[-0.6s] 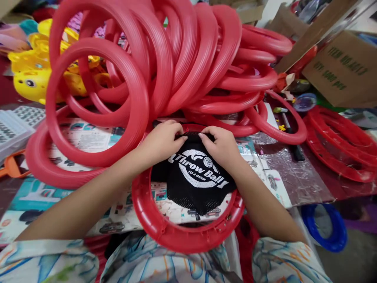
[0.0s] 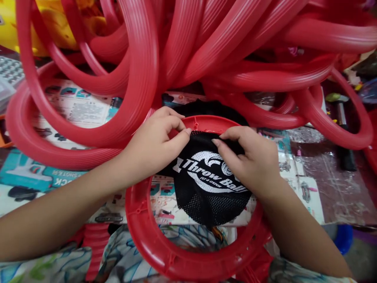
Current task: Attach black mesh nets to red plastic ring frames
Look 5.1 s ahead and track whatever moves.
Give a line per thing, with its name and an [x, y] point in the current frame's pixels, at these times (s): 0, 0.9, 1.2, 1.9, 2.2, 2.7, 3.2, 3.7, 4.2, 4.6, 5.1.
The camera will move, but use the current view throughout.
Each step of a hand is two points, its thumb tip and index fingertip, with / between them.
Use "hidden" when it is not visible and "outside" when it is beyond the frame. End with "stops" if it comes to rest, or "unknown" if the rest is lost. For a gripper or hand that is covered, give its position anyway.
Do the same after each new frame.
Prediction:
red plastic ring frame: [198, 197] [196, 196] [196, 197] [196, 197] [193, 200] [192, 202] [192, 201] [192, 201] [191, 200] [192, 200] [186, 205]
left hand: [187, 127]/[184, 138] [187, 124]/[183, 134] [187, 124]/[183, 132] [186, 125]/[185, 129] [195, 129]/[188, 131] [198, 128]/[190, 131] [189, 125]/[187, 127] [187, 131]/[192, 129] [190, 133]/[198, 132] [189, 134]/[196, 129] [196, 132]/[198, 129]
right hand: [219, 139]/[215, 137] [212, 146]/[194, 131] [213, 147]/[195, 131] [220, 140]/[211, 123] [214, 135]/[216, 135] [220, 133]/[214, 132] [216, 135]/[204, 128] [213, 137]/[201, 131] [215, 136]/[201, 129] [220, 134]/[210, 126] [223, 134]/[221, 132]

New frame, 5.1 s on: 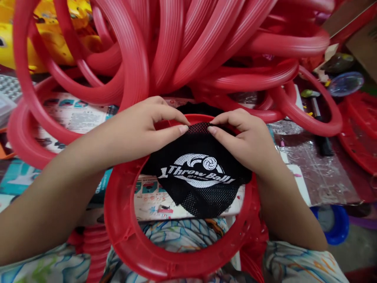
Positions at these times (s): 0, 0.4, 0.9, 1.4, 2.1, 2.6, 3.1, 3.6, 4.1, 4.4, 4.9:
black mesh net with white Throw Ball logo: [197, 171] [200, 173] [201, 175] [206, 175] [208, 174] [196, 171] [192, 174] [186, 174] [190, 174] stops
red plastic ring frame: [183, 197] [191, 202] [190, 201] [193, 199] [196, 199] [189, 195] [185, 200] [179, 197] [181, 193] stops
left hand: [186, 127]/[188, 126] [198, 127]/[185, 136] [204, 131]/[197, 136] [205, 132]/[192, 139] [198, 129]/[191, 136] [197, 132]/[197, 109] [200, 136]/[200, 136] [194, 129]/[194, 132] [201, 129]/[196, 132] [204, 130]/[196, 133] [199, 130]/[194, 134]
right hand: [211, 128]/[209, 126] [221, 131]/[208, 124] [224, 135]/[208, 136] [233, 140]/[215, 144] [231, 138]/[214, 134] [231, 143]/[225, 134] [225, 141]/[215, 135] [208, 136]/[207, 135] [211, 133]/[212, 138] [212, 130]/[214, 137] [211, 133]/[214, 138]

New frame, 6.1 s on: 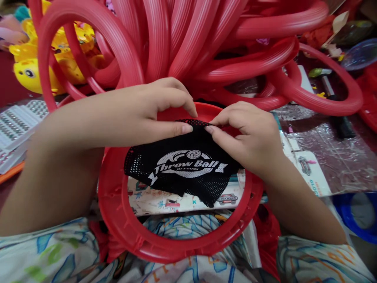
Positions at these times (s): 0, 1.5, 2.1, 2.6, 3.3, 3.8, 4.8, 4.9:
black mesh net with white Throw Ball logo: [184, 163] [186, 163] [169, 156] [154, 164] [140, 166] [146, 163] [160, 157] [160, 157]
red plastic ring frame: [181, 182] [191, 180] [182, 166] [164, 177] [148, 179] [162, 176] [171, 171] [172, 172]
left hand: [193, 125]/[196, 117] [196, 118]/[193, 123] [174, 111]/[170, 117] [154, 116]/[166, 119] [163, 113]/[165, 121] [170, 117]/[171, 122] [182, 114]/[178, 119] [180, 113]/[178, 119]
right hand: [209, 126]/[210, 130] [216, 125]/[221, 129] [201, 171]/[206, 149] [189, 179]/[184, 167] [199, 130]/[177, 106] [189, 139]/[182, 133] [205, 127]/[196, 125] [207, 127]/[196, 122]

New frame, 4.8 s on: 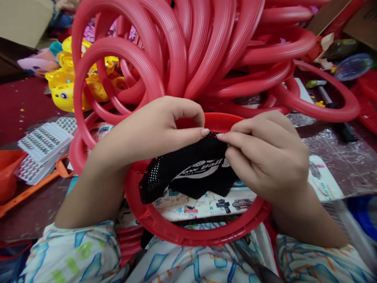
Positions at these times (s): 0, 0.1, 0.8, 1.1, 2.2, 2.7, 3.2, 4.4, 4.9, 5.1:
black mesh net with white Throw Ball logo: [188, 167] [189, 167] [191, 169] [192, 170] [203, 169] [202, 168] [202, 168] [179, 171] [168, 175] [166, 179]
red plastic ring frame: [199, 179] [200, 180] [201, 182] [202, 183] [204, 182] [202, 180] [204, 181] [189, 182] [182, 183] [184, 190]
left hand: [206, 131]/[200, 134] [205, 130]/[200, 134] [202, 134]/[196, 139] [203, 133]/[198, 140] [208, 137]/[199, 142] [207, 137]/[197, 142] [206, 134]/[209, 131] unknown
right hand: [226, 141]/[218, 139] [228, 141]/[218, 137] [220, 145]/[215, 141] [228, 138]/[221, 128] [234, 128]/[237, 111] [234, 127]/[235, 109] [235, 127]/[234, 111] [211, 194]/[217, 168] [189, 198]/[192, 145] [186, 200]/[185, 162]

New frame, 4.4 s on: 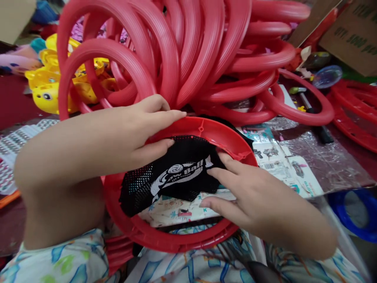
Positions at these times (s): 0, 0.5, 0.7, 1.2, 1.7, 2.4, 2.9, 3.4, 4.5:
black mesh net with white Throw Ball logo: [172, 173] [161, 177] [159, 181] [162, 191] [159, 182] [164, 179] [165, 178] [168, 178] [176, 176]
red plastic ring frame: [181, 184] [175, 185] [177, 192] [176, 197] [181, 187] [184, 186] [183, 185] [185, 186] [188, 186]
right hand: [204, 195]/[209, 169] [182, 199]/[185, 146] [178, 201]/[177, 163] [196, 173]/[182, 159] [198, 168]/[184, 163] [203, 155]/[196, 149] [205, 150]/[193, 140] [204, 148]/[194, 138] [218, 142]/[207, 136]

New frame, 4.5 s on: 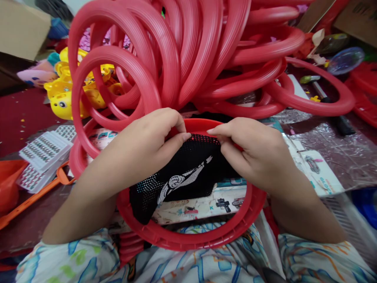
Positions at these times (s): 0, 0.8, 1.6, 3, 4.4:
black mesh net with white Throw Ball logo: [180, 175] [180, 175] [154, 175] [169, 190] [173, 190]
red plastic ring frame: [192, 184] [193, 184] [166, 177] [182, 183] [182, 186]
left hand: [188, 133]/[182, 137] [185, 145]/[211, 139] [142, 137]/[143, 80] [173, 141]/[178, 135] [181, 137]/[179, 143]
right hand: [221, 138]/[209, 133] [223, 134]/[214, 124] [192, 179]/[193, 152] [211, 156]/[186, 151] [200, 151]/[196, 151]

